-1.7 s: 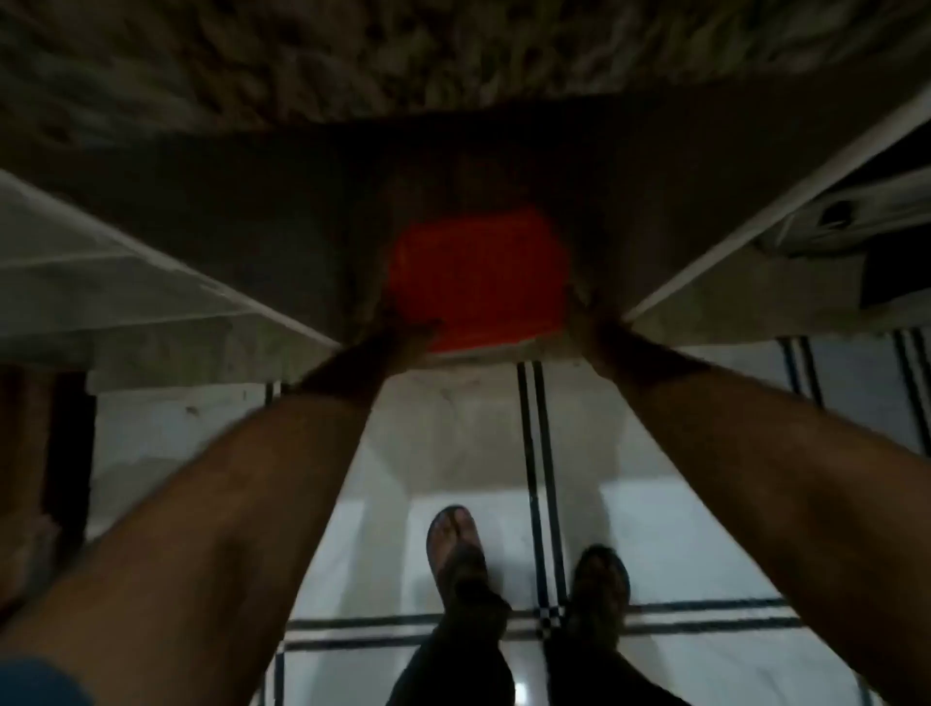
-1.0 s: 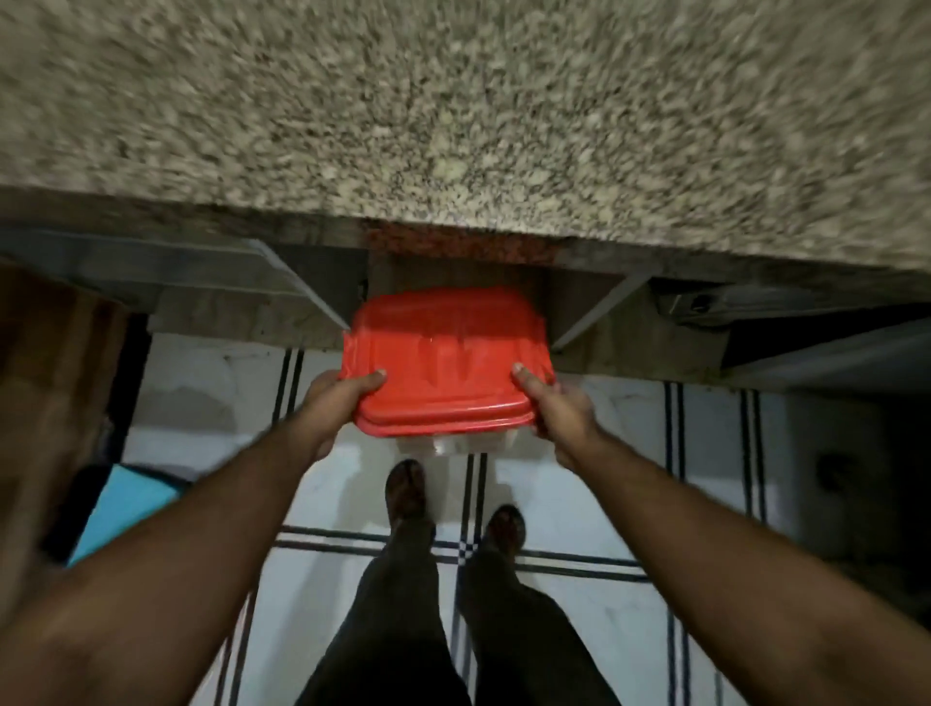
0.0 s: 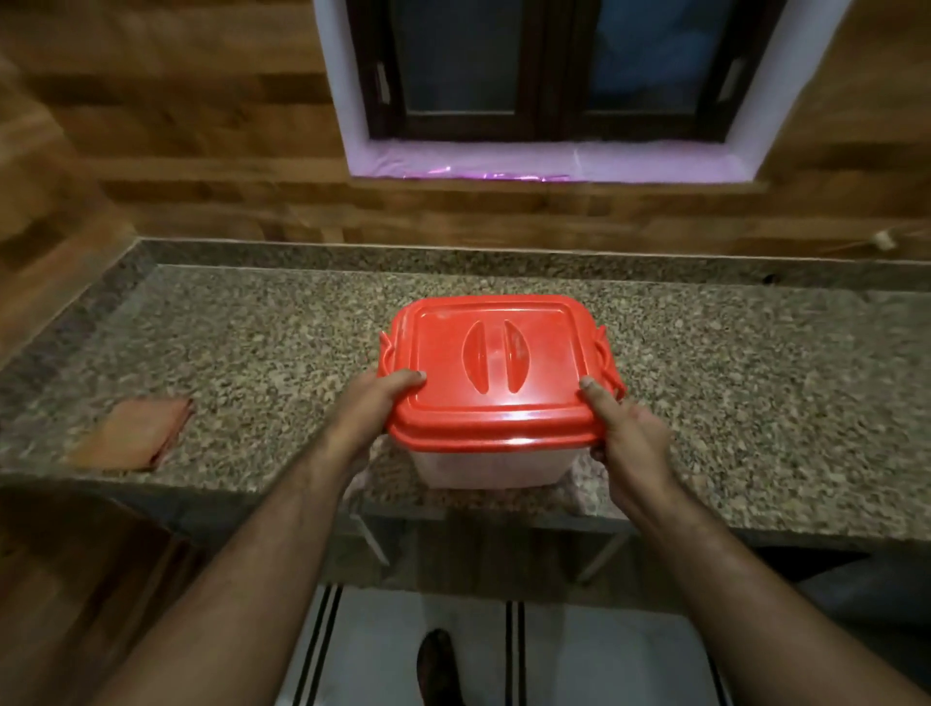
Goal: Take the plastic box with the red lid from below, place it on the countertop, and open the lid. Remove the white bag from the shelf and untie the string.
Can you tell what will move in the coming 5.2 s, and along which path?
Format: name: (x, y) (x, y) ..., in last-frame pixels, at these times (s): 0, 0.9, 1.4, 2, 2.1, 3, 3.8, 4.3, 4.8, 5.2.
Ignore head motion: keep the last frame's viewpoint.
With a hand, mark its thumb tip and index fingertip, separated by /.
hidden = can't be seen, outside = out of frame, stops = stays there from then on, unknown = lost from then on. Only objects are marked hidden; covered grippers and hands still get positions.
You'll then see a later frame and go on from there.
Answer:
clear plastic box: (495, 454) (487, 374) (496, 396) (412, 350) stops
red plastic lid: (496, 364) (491, 335) (496, 342) (493, 321) (493, 313) (671, 229) (665, 343) (638, 356) stops
left hand: (424, 377)/(422, 379) (390, 308)/(393, 347) (398, 358)/(418, 366) (429, 316)/(413, 314) (425, 315)/(406, 314) (550, 401)/(499, 393) (556, 390)/(516, 380) (507, 352)/(481, 344) outside outside
right hand: (584, 383)/(605, 413) (587, 309)/(593, 346) (590, 354)/(575, 368) (556, 330)/(582, 316) (558, 315)/(585, 298) (673, 274)/(674, 262) (621, 351)/(623, 365) (418, 158)/(442, 181) outside outside

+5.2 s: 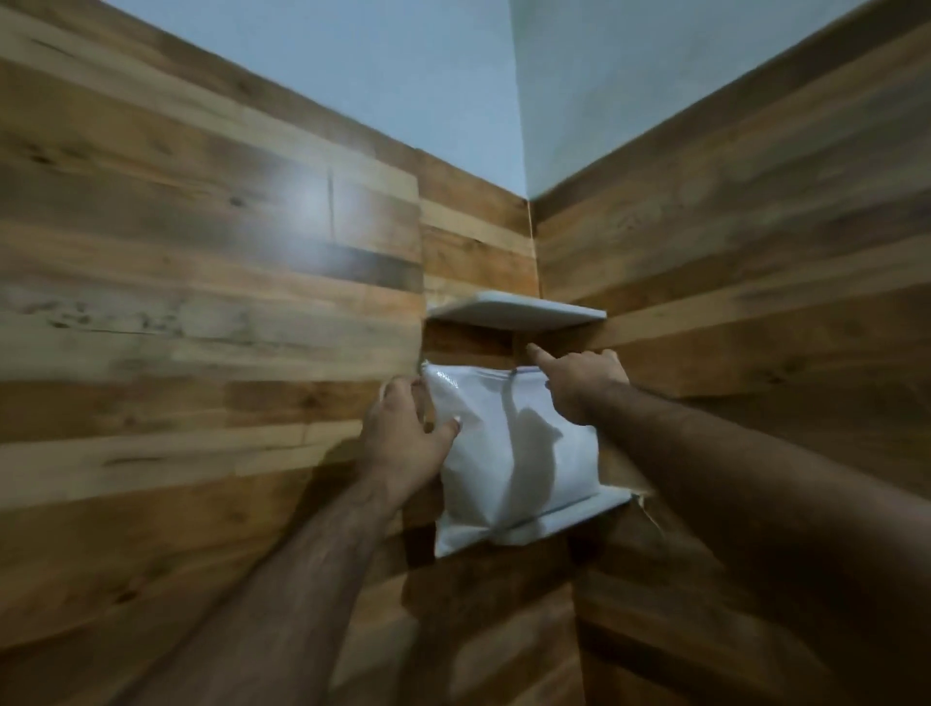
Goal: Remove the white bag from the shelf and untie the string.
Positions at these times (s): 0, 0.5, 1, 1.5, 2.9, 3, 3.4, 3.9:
white zippered bag: (512, 454) (516, 450) (701, 607) hidden hidden hidden hidden hidden
left hand: (457, 421)/(423, 391) (454, 373)/(457, 401) (590, 463)/(595, 524) unknown
right hand: (554, 378)/(529, 339) (545, 371)/(534, 373) (702, 450)/(692, 468) unknown

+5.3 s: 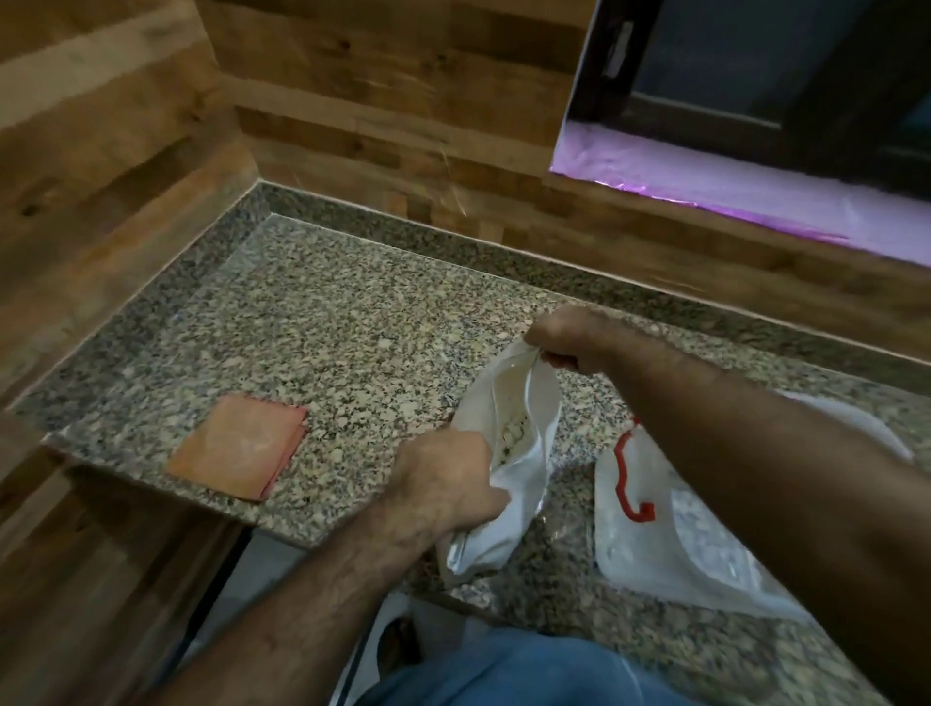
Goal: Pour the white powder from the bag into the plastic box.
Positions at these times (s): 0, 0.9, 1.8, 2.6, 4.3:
white zippered bag: (505, 451) (525, 331) (799, 267) (891, 271) (871, 413)
left hand: (508, 482)/(469, 469) (534, 434)/(484, 444) outside/(625, 18) outside/(754, 3) outside/(930, 179)
right hand: (538, 343)/(543, 353) (545, 146)/(569, 200) outside outside outside

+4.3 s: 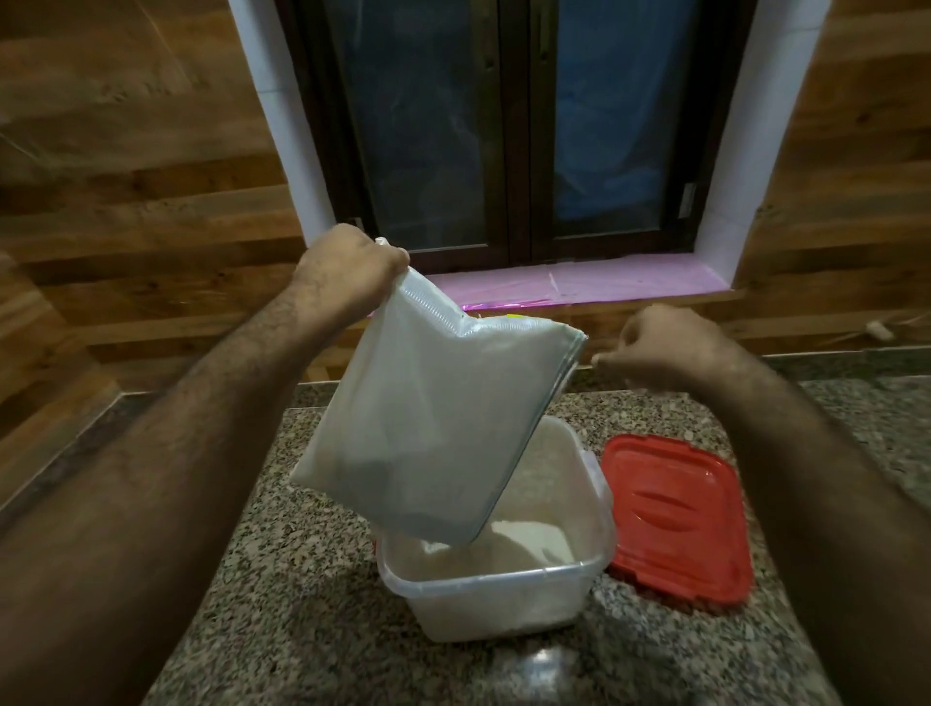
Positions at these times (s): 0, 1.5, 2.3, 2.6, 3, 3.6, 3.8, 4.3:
white zippered bag: (433, 415) (455, 431) (463, 459) (473, 459) (469, 450) (456, 460) (459, 445) (467, 425)
left hand: (397, 258)/(382, 282) (325, 413)/(331, 475) (316, 413)/(316, 429) (331, 383)/(328, 408) (337, 362)/(330, 388) (345, 364)/(341, 386) (353, 359)/(336, 354) (410, 435)/(378, 349)
right hand: (586, 368)/(617, 383) (455, 338)/(456, 324) (517, 386)/(518, 371) (542, 412)/(549, 372) (532, 402)/(543, 330) (466, 434)/(473, 400) (462, 393)/(471, 384) (481, 365)/(480, 355)

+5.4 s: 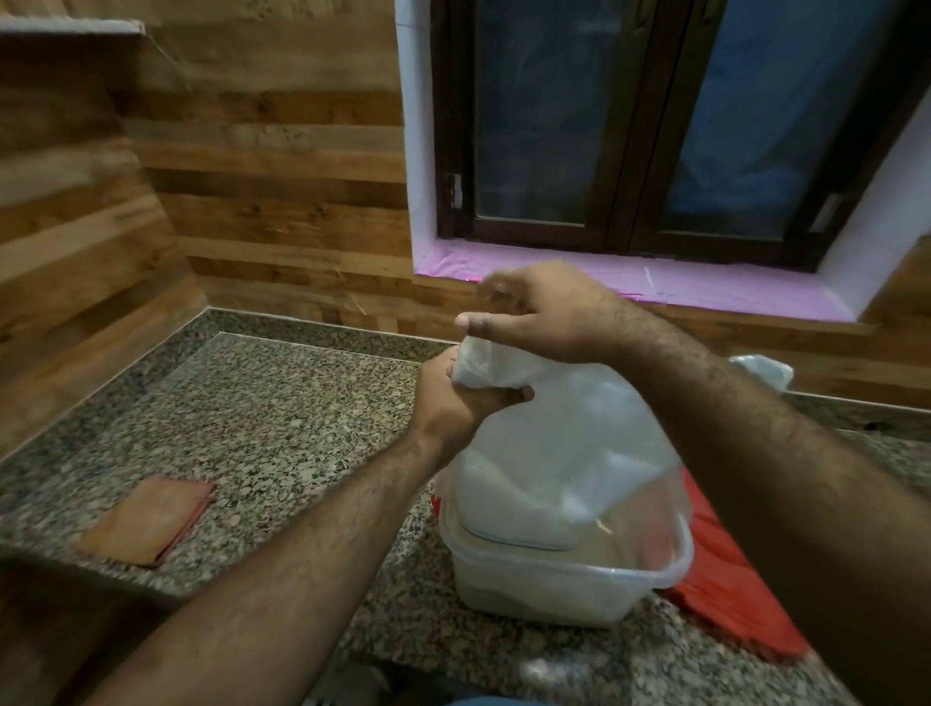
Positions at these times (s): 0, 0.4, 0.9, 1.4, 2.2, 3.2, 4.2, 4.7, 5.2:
white zippered bag: (567, 444) (555, 433) (559, 426) (551, 418) (552, 421) (558, 417) (553, 429) (551, 439) (542, 437)
left hand: (520, 394)/(500, 367) (514, 365)/(485, 363) (472, 308)/(466, 348) (420, 307)/(432, 348) (413, 313)/(424, 355) (559, 307)/(505, 215) (581, 380)/(524, 315) (591, 373)/(523, 348) (583, 363)/(538, 326)
right hand: (458, 324)/(475, 302) (528, 356)/(542, 357) (532, 363)/(565, 355) (666, 390)/(668, 330) (680, 395)/(664, 369) (608, 333)/(602, 340) (597, 327)/(595, 338) (598, 329)/(596, 341) (585, 328)/(583, 332)

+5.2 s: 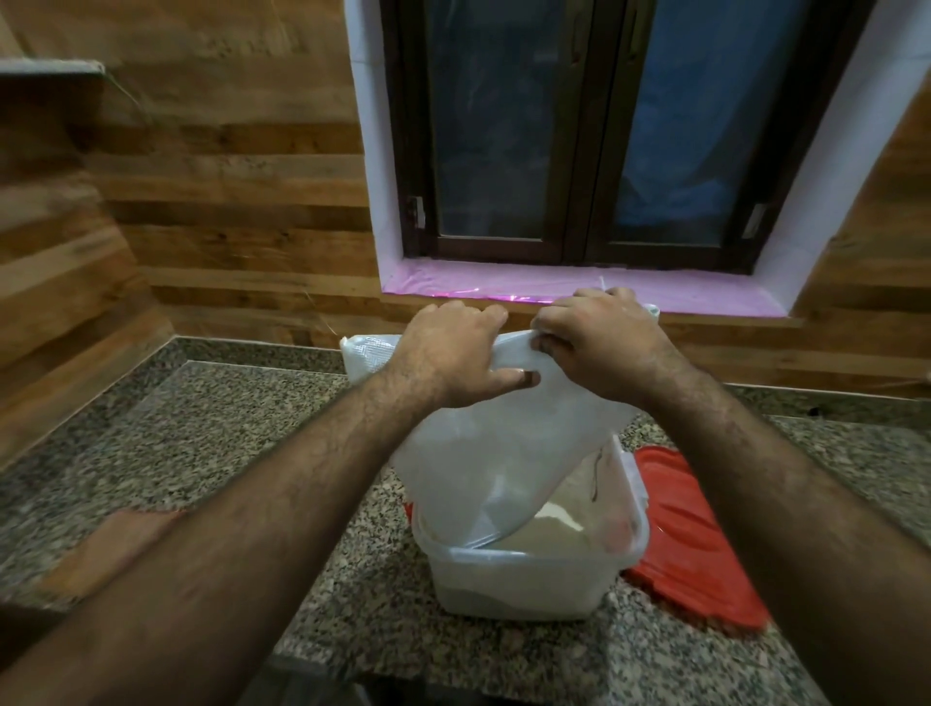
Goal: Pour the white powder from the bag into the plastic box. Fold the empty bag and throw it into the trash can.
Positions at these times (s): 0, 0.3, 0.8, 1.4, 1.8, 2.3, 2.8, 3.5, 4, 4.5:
red plastic lid: (692, 539) (692, 539) (692, 539) (692, 539) (692, 539) (692, 539) (692, 539) (692, 539) (692, 539) (704, 523)
white zippered bag: (502, 434) (497, 427) (465, 357) (368, 395) (280, 460) (297, 515) (289, 511) (292, 517) (290, 503) (290, 503)
left hand: (535, 363)/(494, 332) (513, 329)/(477, 347) (402, 283)/(387, 336) (277, 361)/(300, 381) (207, 415)/(209, 439) (255, 470)/(234, 473) (284, 530)/(291, 477) (279, 542)/(302, 477) (432, 435)/(439, 428) (551, 566)/(529, 529)
right hand: (534, 330)/(533, 334) (542, 347)/(544, 278) (529, 322)/(599, 271) (413, 374)/(421, 361) (322, 412)/(331, 409) (350, 482)/(360, 495) (297, 527)/(326, 486) (307, 527)/(342, 498) (528, 382)/(530, 374) (636, 573)/(651, 565)

